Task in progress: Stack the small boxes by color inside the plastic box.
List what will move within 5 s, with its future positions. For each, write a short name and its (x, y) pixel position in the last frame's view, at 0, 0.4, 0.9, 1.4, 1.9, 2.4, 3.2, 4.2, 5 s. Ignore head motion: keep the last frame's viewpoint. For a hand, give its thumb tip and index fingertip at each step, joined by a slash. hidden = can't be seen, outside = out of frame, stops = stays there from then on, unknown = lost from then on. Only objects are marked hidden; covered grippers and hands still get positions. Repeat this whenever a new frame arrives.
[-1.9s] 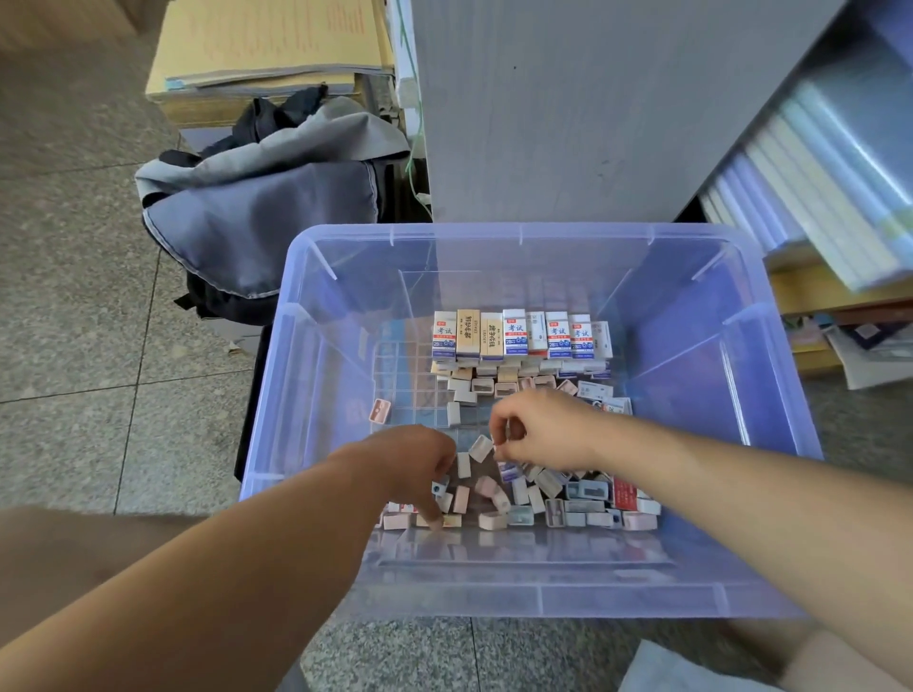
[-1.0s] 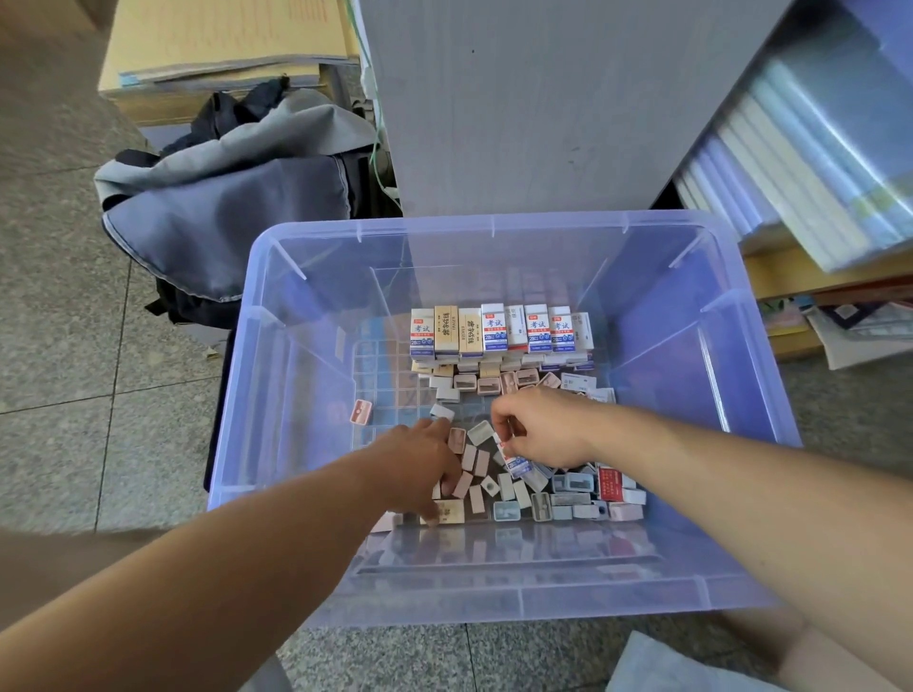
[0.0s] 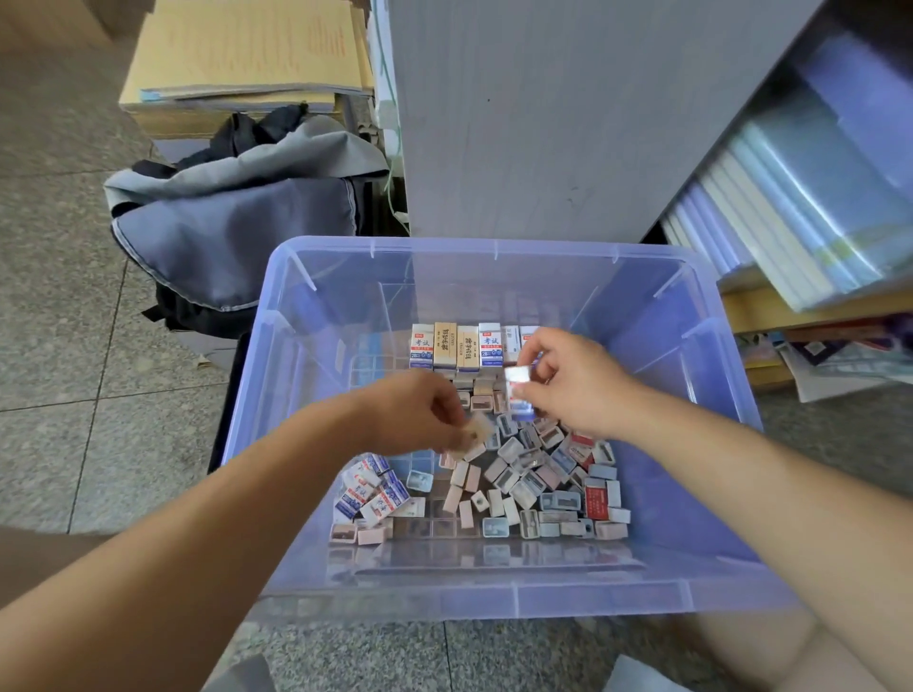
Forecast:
blue and white boxed eraser: (519, 392) (571, 342) (573, 348) (563, 348) (553, 349) stops
tan boxed eraser: (472, 432) (433, 338) (437, 339) (485, 352) (565, 343) (575, 348) stops
blue and white boxed eraser: (385, 499) (385, 499) (385, 499) (385, 499) (385, 499) (385, 499) (385, 499) (392, 495) (415, 343)
red boxed eraser: (596, 501) (596, 501) (596, 501) (596, 501) (596, 501) (596, 501) (596, 501) hidden (479, 333)
left hand: (471, 441)/(458, 432) (437, 338)/(425, 348) (440, 338)/(428, 350) (483, 356)/(469, 361) (436, 334)/(435, 330) (399, 362)/(404, 360) (426, 449)/(442, 443) (385, 508)/(403, 479) (407, 345)/(409, 334)
right hand: (512, 386)/(522, 370) (580, 335)/(585, 332) (581, 340)/(587, 330) (504, 339)/(495, 345) (572, 333)/(575, 328) (582, 344)/(592, 361) (547, 458)/(552, 462) (567, 492)/(552, 482) (474, 337)/(487, 344)

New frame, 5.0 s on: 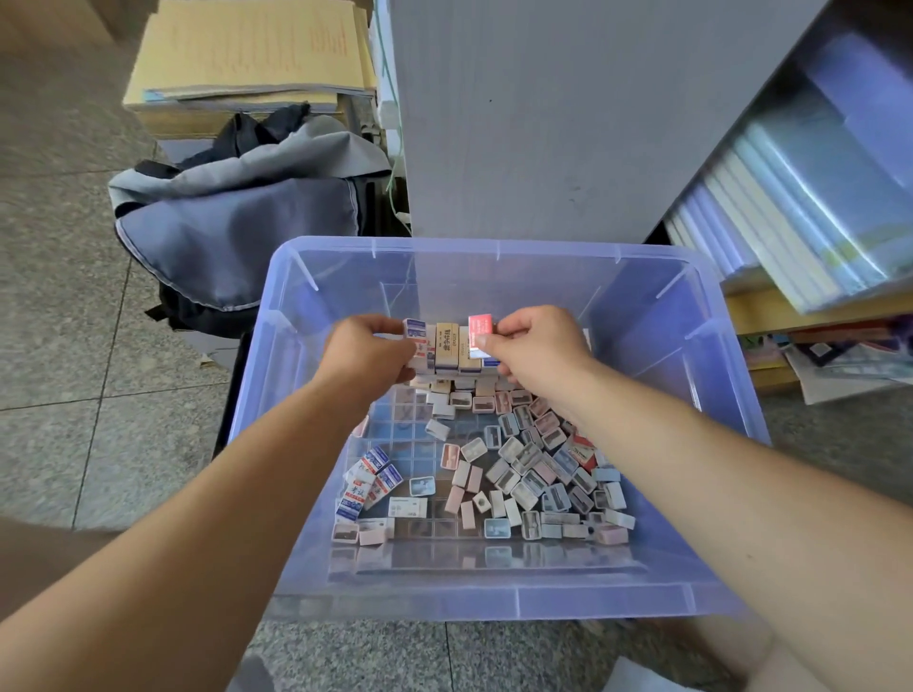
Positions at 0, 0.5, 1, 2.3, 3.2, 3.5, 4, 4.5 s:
red boxed eraser: (481, 334) (447, 340) stops
blue and white boxed eraser: hidden hidden hidden (358, 495) (506, 352) (480, 369) (498, 342) (473, 344)
blue and white boxed eraser: hidden hidden hidden hidden (512, 377) (480, 386) (439, 374) (445, 379)
blue and white boxed eraser: hidden hidden hidden hidden (514, 395) (497, 403) (451, 403) (454, 405)
left hand: (409, 345)/(411, 335) (417, 337)/(412, 330) (404, 301)/(408, 292) (324, 313)/(317, 299) (445, 377)/(418, 346) (490, 412)/(490, 392) (443, 395)/(443, 391) (449, 396)/(449, 391)
right hand: (476, 338)/(489, 345) (450, 332)/(458, 342) (425, 379)/(432, 394) (354, 513)/(357, 483) (487, 376)/(498, 354) (477, 388)/(485, 372) (483, 349)/(507, 345) (469, 332)/(484, 356)

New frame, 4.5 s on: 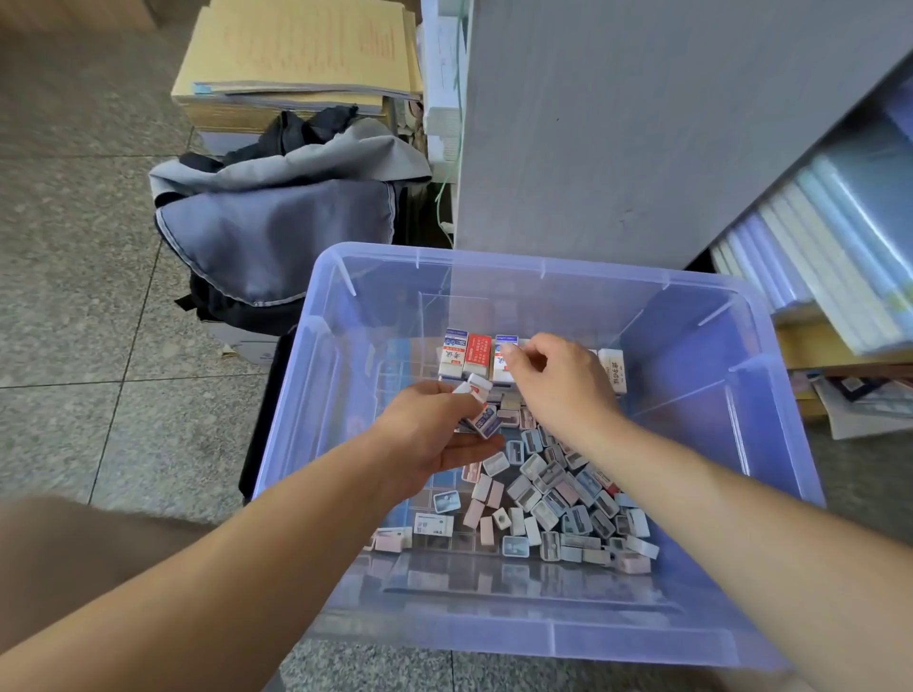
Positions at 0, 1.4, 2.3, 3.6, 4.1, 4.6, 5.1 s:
blue and white boxed eraser: (474, 391) (525, 356) stops
blue and white boxed eraser: (485, 419) (546, 374) (548, 359) stops
small white boxed eraser: (434, 525) (434, 525) (434, 525) (428, 535) (385, 523) (392, 521) (380, 472)
left hand: (481, 410)/(479, 405) (518, 418)/(514, 405) (477, 444)/(488, 438) (369, 340)/(381, 329) (370, 326)/(369, 304) stops
right hand: (504, 347)/(518, 372) (550, 376)/(546, 367) (578, 397)/(593, 420) (433, 536)/(423, 516) (388, 526)/(395, 514) (391, 539)/(390, 515) (391, 495)/(382, 493)

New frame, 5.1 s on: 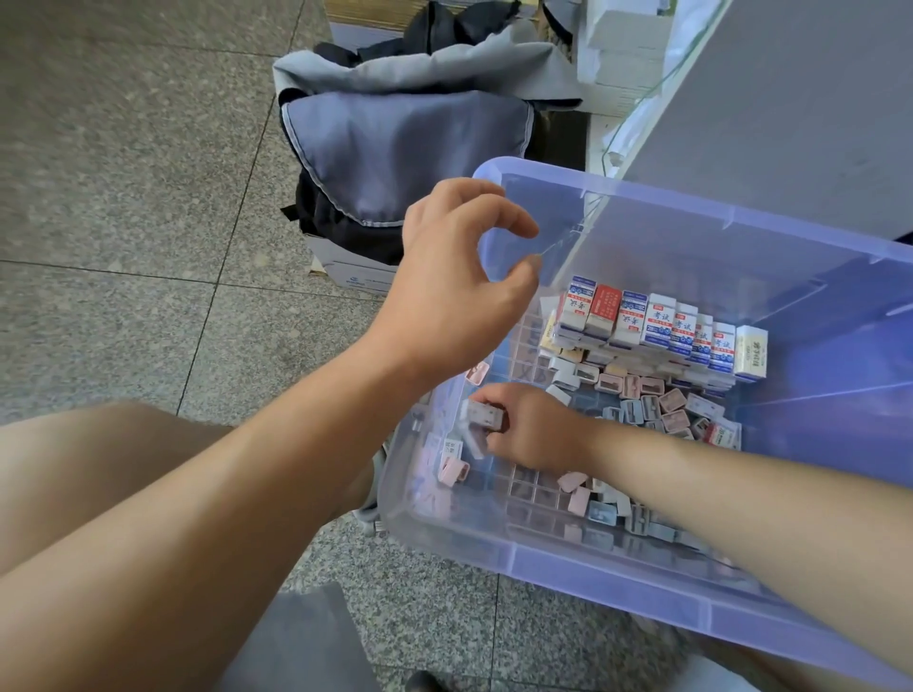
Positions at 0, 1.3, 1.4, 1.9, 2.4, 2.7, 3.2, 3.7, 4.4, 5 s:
small white boxed eraser: (484, 415) (483, 451) (489, 442) (699, 358) (744, 361) (719, 363) (710, 329) stops
small white boxed eraser: (472, 439) hidden hidden (645, 372) (707, 396) (692, 429) (665, 397) (677, 379) (724, 341) (722, 342)
small white boxed eraser: (451, 451) (452, 466) (458, 456) (548, 430) (667, 395) (657, 384) (630, 369) (638, 350) (665, 374) (714, 373)
left hand: (528, 257)/(536, 235) (527, 258)/(535, 235) (528, 255)/(536, 232) (622, 342)/(643, 317) (682, 413)/(708, 400) (720, 406)/(715, 400) (674, 366)/(672, 379) (674, 368)/(673, 369) (678, 395)/(697, 385) (701, 406)/(689, 383)
right hand: (488, 439)/(483, 436) (468, 477)/(463, 459) (470, 468)/(474, 456) (654, 381)/(645, 366) (711, 374)/(705, 364) (703, 373)/(707, 356) (705, 328)/(725, 333) (696, 393)/(694, 383) (736, 348)/(748, 351) (729, 368)/(723, 362)

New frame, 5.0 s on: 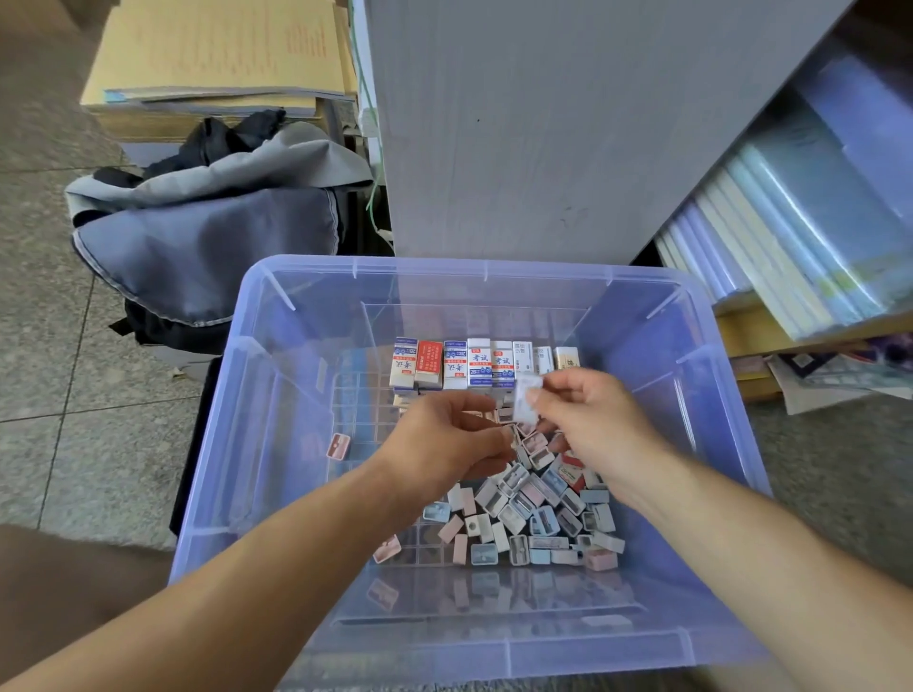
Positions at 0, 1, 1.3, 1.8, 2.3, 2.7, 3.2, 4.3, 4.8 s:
small white boxed eraser: (526, 399) (565, 364) stops
small white boxed eraser: hidden hidden hidden hidden hidden hidden hidden (483, 523) (511, 460)
pile of pastel pencil sharpeners: (528, 499) (528, 499) (528, 499) (515, 499) (481, 508) (477, 508) (492, 527) (534, 531) (534, 531)
left hand: (510, 436)/(503, 416) (479, 439)/(476, 432) (479, 456)/(480, 442) (462, 537)/(504, 468) (427, 499)/(451, 473) (424, 467)/(430, 449) (475, 465)/(528, 446) (470, 538)/(491, 515) (511, 490)/(521, 467)
right hand: (534, 392)/(529, 389) (577, 352)/(583, 362) (582, 382)/(581, 391) (553, 494)/(542, 423) (520, 511)/(498, 456) (540, 509)/(510, 479) (624, 446)/(633, 448) (628, 424)/(635, 431) (627, 422)/(635, 432)

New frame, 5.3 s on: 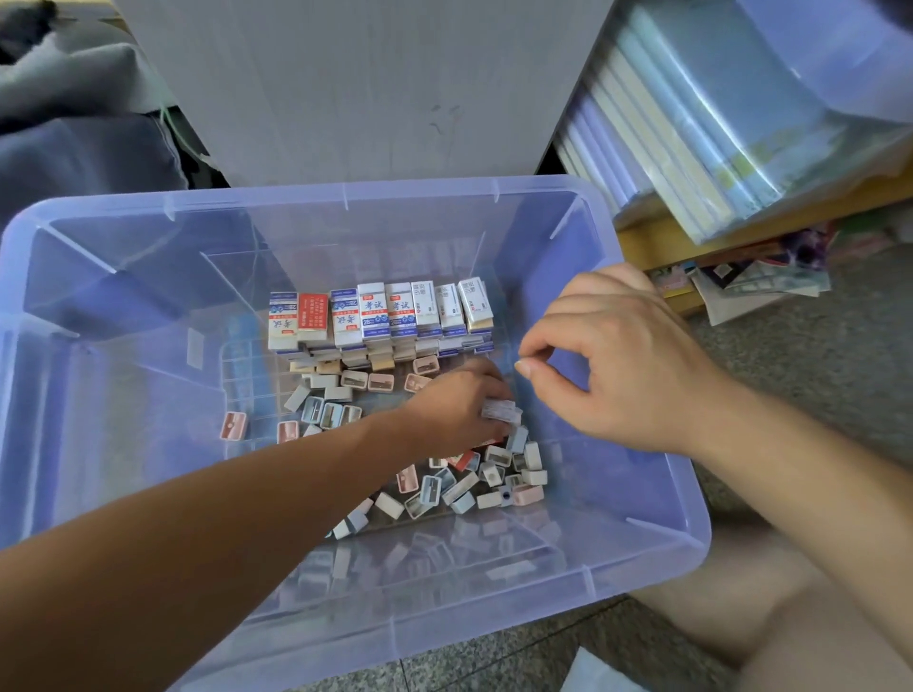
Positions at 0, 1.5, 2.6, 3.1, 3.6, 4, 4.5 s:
small white boxed eraser: hidden (484, 421) (467, 427) (458, 433) (449, 376) (339, 401) (328, 362)
small white boxed eraser: (501, 412) hidden hidden hidden (443, 438) (297, 512) (284, 432)
red and white boxed eraser: hidden (505, 456) (475, 447) (462, 455) (466, 427) (365, 471) (442, 310)
left hand: (503, 426)/(509, 403) (488, 447)/(510, 415) (471, 467)/(483, 436) (461, 461)/(476, 438) (479, 408)/(478, 389) (389, 416)/(406, 408) (341, 387)/(364, 368)
right hand: (523, 353)/(536, 366) (523, 352)/(538, 369) (523, 351)/(537, 367) (524, 350)/(536, 368) (515, 365)/(529, 371) (393, 447)/(402, 420) (443, 273)/(468, 282)

